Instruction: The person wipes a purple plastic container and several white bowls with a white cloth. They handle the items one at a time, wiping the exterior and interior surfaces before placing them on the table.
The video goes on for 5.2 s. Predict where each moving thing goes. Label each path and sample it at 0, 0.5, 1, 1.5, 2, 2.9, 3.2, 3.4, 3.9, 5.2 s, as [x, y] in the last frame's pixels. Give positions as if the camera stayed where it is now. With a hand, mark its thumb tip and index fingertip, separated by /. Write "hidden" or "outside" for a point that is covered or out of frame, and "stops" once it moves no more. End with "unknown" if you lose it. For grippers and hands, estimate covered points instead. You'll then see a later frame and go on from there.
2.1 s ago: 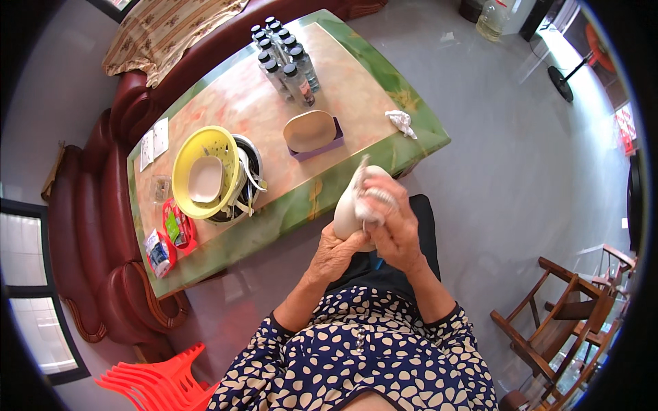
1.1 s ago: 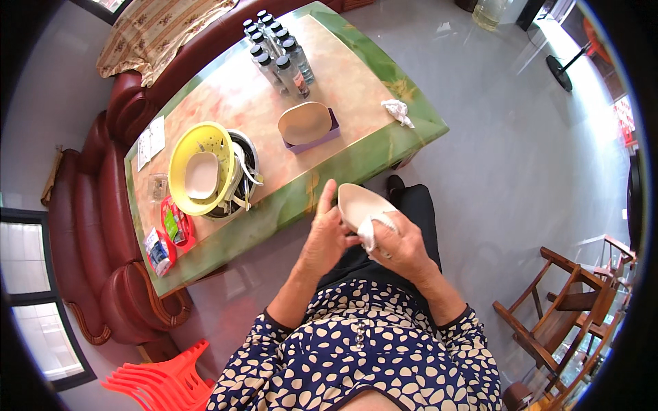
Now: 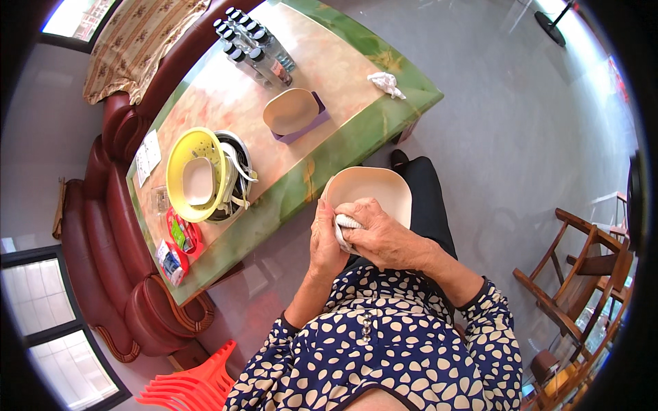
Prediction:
white cloth: [347, 229] [374, 159] [348, 213] [374, 171] [366, 165] [373, 193] [351, 220] [370, 223] [370, 210] [380, 188]
off-white shallow square bowl: [368, 199] [362, 201] [362, 194] [354, 195] [355, 197] [336, 186] [345, 187] [348, 189] [349, 188] [343, 194]
left hand: [319, 200]/[339, 183] [341, 203]/[334, 177] [331, 201]/[331, 182] [337, 200]/[322, 177] [337, 203]/[327, 178] [312, 193]/[302, 176] [320, 195]/[312, 177] [321, 194]/[311, 175] stops
right hand: [352, 241]/[342, 230] [378, 169]/[376, 150] [354, 227]/[345, 216] [379, 186]/[380, 181] [366, 178]/[362, 160] [382, 211]/[372, 196] [352, 246]/[347, 226] [364, 227]/[360, 215] [377, 241]/[371, 219] [371, 201]/[385, 165]

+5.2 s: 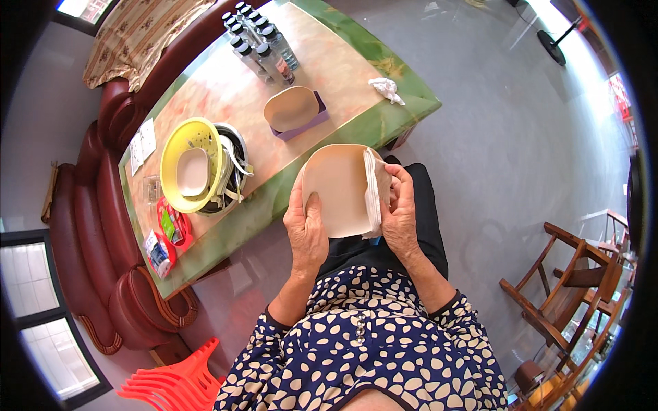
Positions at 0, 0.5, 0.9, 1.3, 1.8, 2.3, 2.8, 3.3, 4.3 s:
white cloth: [376, 188] [384, 165] [401, 173] [384, 219] [358, 211] [380, 204] [378, 216] [385, 209] [362, 196]
off-white shallow square bowl: [340, 191] [364, 221] [364, 229] [348, 212] [368, 250] [346, 204] [341, 201] [352, 221] [341, 190]
left hand: [318, 191]/[311, 167] [335, 211]/[337, 185] [338, 213]/[343, 189] [322, 204]/[324, 179] [343, 228]/[357, 206] [318, 199]/[315, 176] [315, 202]/[305, 178] [331, 198]/[337, 197] [307, 192]/[313, 178]
right hand: [366, 200]/[382, 167] [382, 171]/[391, 151] [352, 195]/[345, 176] [375, 204]/[370, 202] [360, 216]/[363, 203] [375, 184]/[362, 183] [371, 203]/[368, 202] [371, 196]/[367, 193] [330, 233]/[323, 217]

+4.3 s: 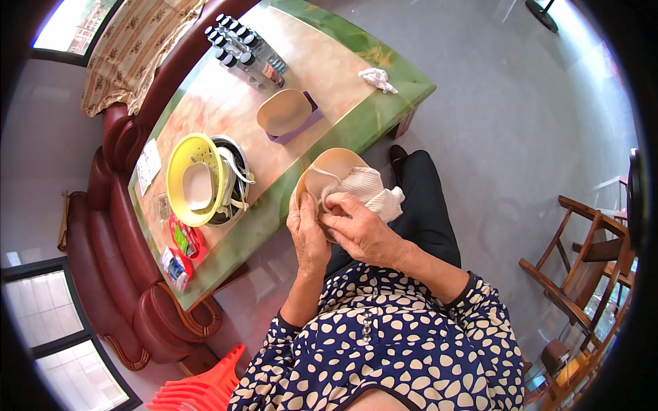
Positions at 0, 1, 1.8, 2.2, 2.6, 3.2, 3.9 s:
white cloth: [360, 191] [346, 156] [343, 178] [331, 181] [367, 153] [347, 160] [314, 164]
off-white shallow square bowl: [339, 188] [341, 199] [337, 189] [337, 191] [331, 187] [337, 187] [352, 183]
left hand: [305, 194]/[310, 179] [311, 193]/[312, 173] [308, 192]/[303, 176] [304, 192]/[301, 172] [301, 189]/[296, 170] [308, 190]/[306, 170] [310, 191]/[312, 170]
right hand: [332, 232]/[323, 217] [351, 175]/[341, 157] [357, 212]/[345, 185] [351, 212]/[337, 187] [381, 185]/[370, 162] [359, 191]/[349, 166] [331, 198]/[324, 177]

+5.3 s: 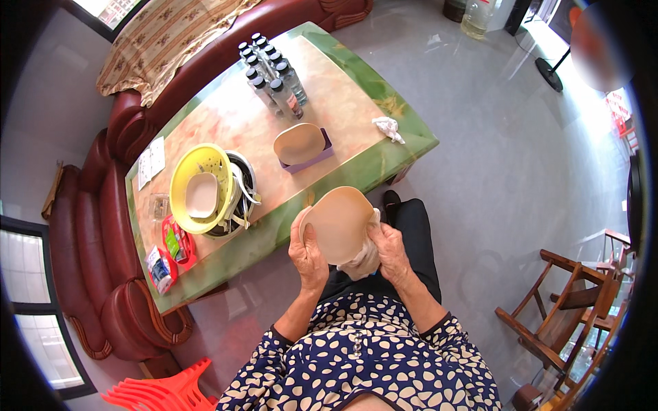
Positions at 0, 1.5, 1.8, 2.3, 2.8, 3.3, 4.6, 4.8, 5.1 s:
white cloth: [362, 257] [348, 264] [356, 258] [372, 255] stops
off-white shallow square bowl: [338, 225] [330, 222] [338, 217] [293, 147] [305, 141] [301, 143] stops
left hand: [310, 224]/[310, 209] [298, 212]/[307, 212] [304, 215]/[305, 211] [264, 155]/[263, 153] [281, 144]/[283, 137] [279, 147]/[283, 136] [227, 200]/[226, 204] [223, 202]/[223, 206] [211, 197]/[211, 200]
right hand: [369, 225]/[361, 226] [350, 234]/[343, 238] [358, 230]/[357, 233] [369, 241]/[365, 246] [373, 244]/[371, 250] stops

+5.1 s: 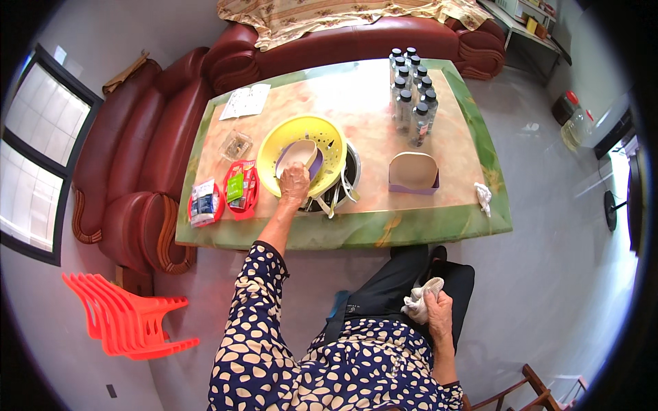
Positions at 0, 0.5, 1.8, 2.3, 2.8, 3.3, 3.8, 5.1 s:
white cloth: [419, 301] [422, 301] [445, 254] [455, 281] [450, 257] [463, 251] [465, 261] [454, 275]
off-white shallow square bowl: [297, 158] [301, 163] [462, 257] [456, 272] [438, 274] [439, 271] [442, 282] [440, 294]
left hand: [304, 168]/[302, 171] [294, 161]/[292, 165] [428, 275]/[437, 266] [429, 280]/[438, 276] [434, 289]/[438, 273] [430, 298]/[437, 279] [433, 307]/[440, 289] [431, 316]/[439, 301]
right hand: [427, 290]/[420, 292] [429, 292]/[421, 292] [431, 273]/[443, 250] [466, 255]/[466, 239] [444, 263]/[446, 248] [458, 261]/[464, 242] [454, 276]/[465, 257] [436, 299]/[448, 278]

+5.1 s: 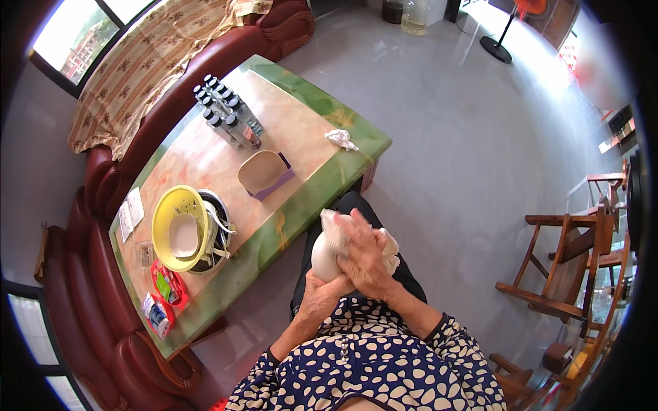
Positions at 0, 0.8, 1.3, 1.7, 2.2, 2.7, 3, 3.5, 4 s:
white cloth: [337, 228] [335, 227] [312, 249] [326, 208] [298, 235] [299, 255] [329, 215] [298, 232] [318, 240]
off-white shallow square bowl: [329, 255] [322, 245] [329, 238] [305, 246] [293, 242] [293, 245] [303, 247] [311, 267] [321, 277]
left hand: [350, 274]/[349, 256] [350, 272]/[343, 242] [342, 276]/[340, 260] [321, 267]/[313, 241] [286, 252]/[291, 230] [274, 260]/[288, 238] [293, 262]/[291, 238] [305, 282]/[298, 252] [302, 286]/[301, 258]
right hand: [340, 258]/[334, 234] [340, 249]/[334, 226] [319, 277]/[313, 256] [327, 230]/[322, 208] [308, 256]/[299, 238] [313, 283]/[296, 271] [336, 233]/[330, 209] [315, 240]/[303, 220] [329, 234]/[320, 246]

